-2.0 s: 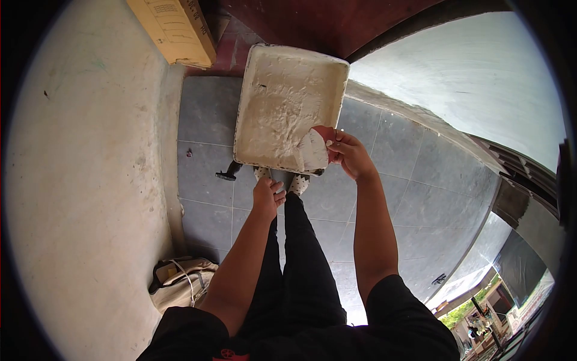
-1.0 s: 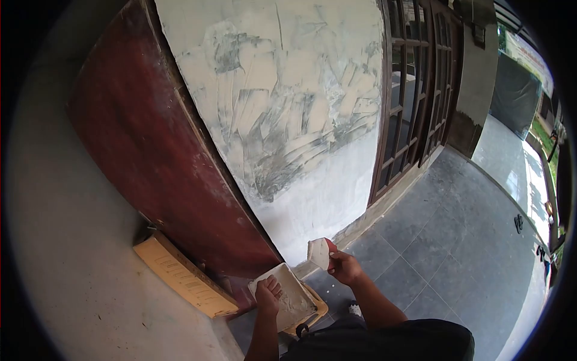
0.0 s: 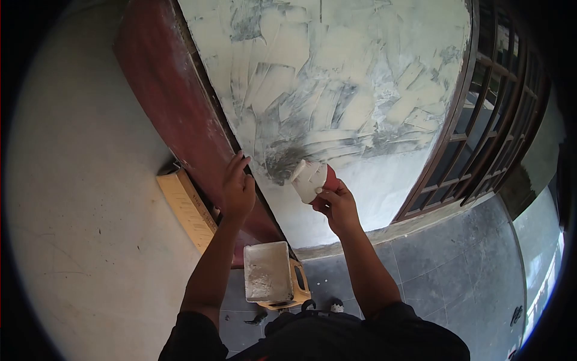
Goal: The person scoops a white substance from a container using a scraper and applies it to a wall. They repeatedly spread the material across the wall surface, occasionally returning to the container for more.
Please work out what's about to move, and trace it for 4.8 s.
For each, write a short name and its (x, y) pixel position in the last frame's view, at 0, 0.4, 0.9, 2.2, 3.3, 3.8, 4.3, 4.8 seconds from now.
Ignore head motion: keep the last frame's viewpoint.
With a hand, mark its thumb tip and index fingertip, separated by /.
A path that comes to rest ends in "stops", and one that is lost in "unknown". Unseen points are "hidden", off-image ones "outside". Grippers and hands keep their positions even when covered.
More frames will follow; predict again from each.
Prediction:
red plastic scraper: (314, 181) (278, 159) (267, 139) (279, 181) (268, 159) (268, 145) (280, 134) (277, 136)
left hand: (244, 175)/(244, 160) (222, 156)/(223, 141) (224, 159)/(223, 136) stops
right hand: (321, 190)/(322, 182) (280, 169)/(284, 161) (266, 158)/(267, 155) (281, 186)/(285, 188) (267, 174)/(266, 173) (264, 162)/(264, 159) (273, 158)/(273, 156) (271, 159)/(271, 155)

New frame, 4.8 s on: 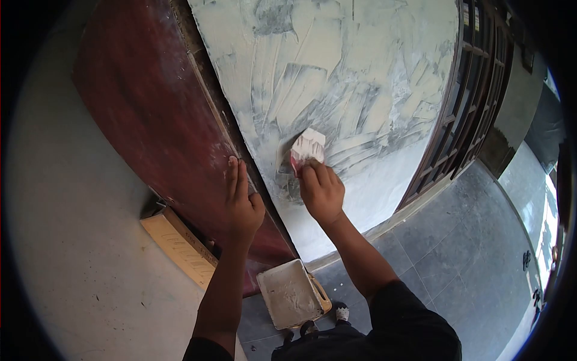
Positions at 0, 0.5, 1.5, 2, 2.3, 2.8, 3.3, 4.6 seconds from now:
red plastic scraper: (307, 151) (327, 171) (293, 202) (300, 166) (315, 192) (315, 189) (291, 208) (313, 267)
right hand: (304, 180)/(306, 174) (330, 188)/(333, 183) (298, 222)/(295, 216) (301, 185)/(301, 180) (320, 206)/(321, 202) (322, 200)/(324, 195) (293, 225)/(295, 220) (325, 262)/(320, 260)

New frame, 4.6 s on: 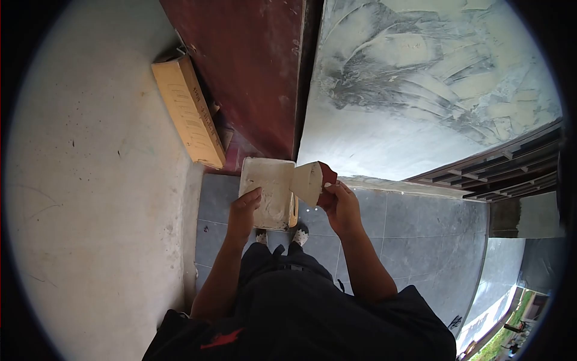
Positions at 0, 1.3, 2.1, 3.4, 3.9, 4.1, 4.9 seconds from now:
red plastic scraper: (313, 183) (276, 206) (274, 198) (272, 190) (269, 202) (276, 192) (276, 193)
left hand: (256, 202)/(259, 189) (236, 224)/(238, 221) (251, 227)/(254, 228) (257, 228)/(259, 229) stops
right hand: (329, 185)/(325, 180) (281, 208)/(281, 206) (279, 200)/(281, 199) (276, 195)/(276, 193) (273, 206)/(272, 203) (278, 196)/(279, 194) (278, 196)/(279, 195)

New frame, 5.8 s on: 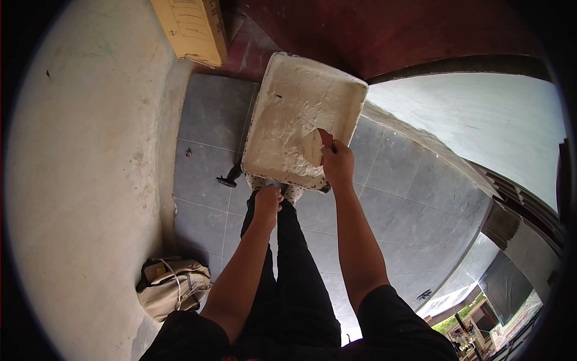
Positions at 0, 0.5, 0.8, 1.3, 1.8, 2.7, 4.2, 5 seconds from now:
red plastic scraper: (316, 147) (317, 154) (325, 153) (331, 154) (443, 202) hidden hidden hidden
left hand: (277, 187)/(279, 189) (276, 187)/(279, 191) (278, 189)/(275, 192) (273, 191)/(275, 193) (253, 184)/(251, 194) unknown
right hand: (322, 148)/(325, 146) (330, 152)/(325, 152) (340, 152)/(338, 153) (342, 156)/(341, 156) (454, 208)/(454, 215) unknown

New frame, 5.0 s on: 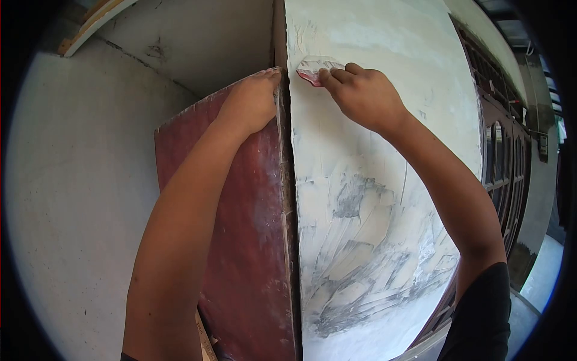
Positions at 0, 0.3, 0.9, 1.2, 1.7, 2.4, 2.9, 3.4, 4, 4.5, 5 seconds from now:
red plastic scraper: (316, 73) (306, 52) (307, 70) (328, 43) (327, 56) (334, 24) (326, 72) (310, 85) (308, 89) (321, 73) (336, 32)
right hand: (338, 80)/(333, 71) (329, 63)/(324, 56) (329, 82)/(321, 68) (353, 59)/(340, 43) (352, 67)/(341, 55) (355, 41)/(348, 35) (351, 86)/(342, 72) (328, 98)/(327, 91) (331, 99)/(320, 83) (340, 94)/(330, 77) (353, 47)/(345, 36)

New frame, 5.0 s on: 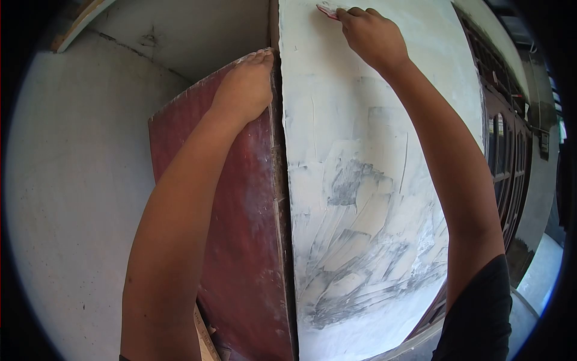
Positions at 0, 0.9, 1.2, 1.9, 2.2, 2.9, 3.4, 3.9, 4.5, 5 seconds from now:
red plastic scraper: (331, 11) (327, 285) (306, 342) outside outside outside outside stops
left hand: (256, 78)/(269, 52) (242, 307)/(243, 274) outside/(253, 348) outside outside outside outside outside outside outside
right hand: (349, 26)/(341, 16) (347, 286)/(338, 282) (325, 343)/(317, 338) outside outside outside outside outside outside outside

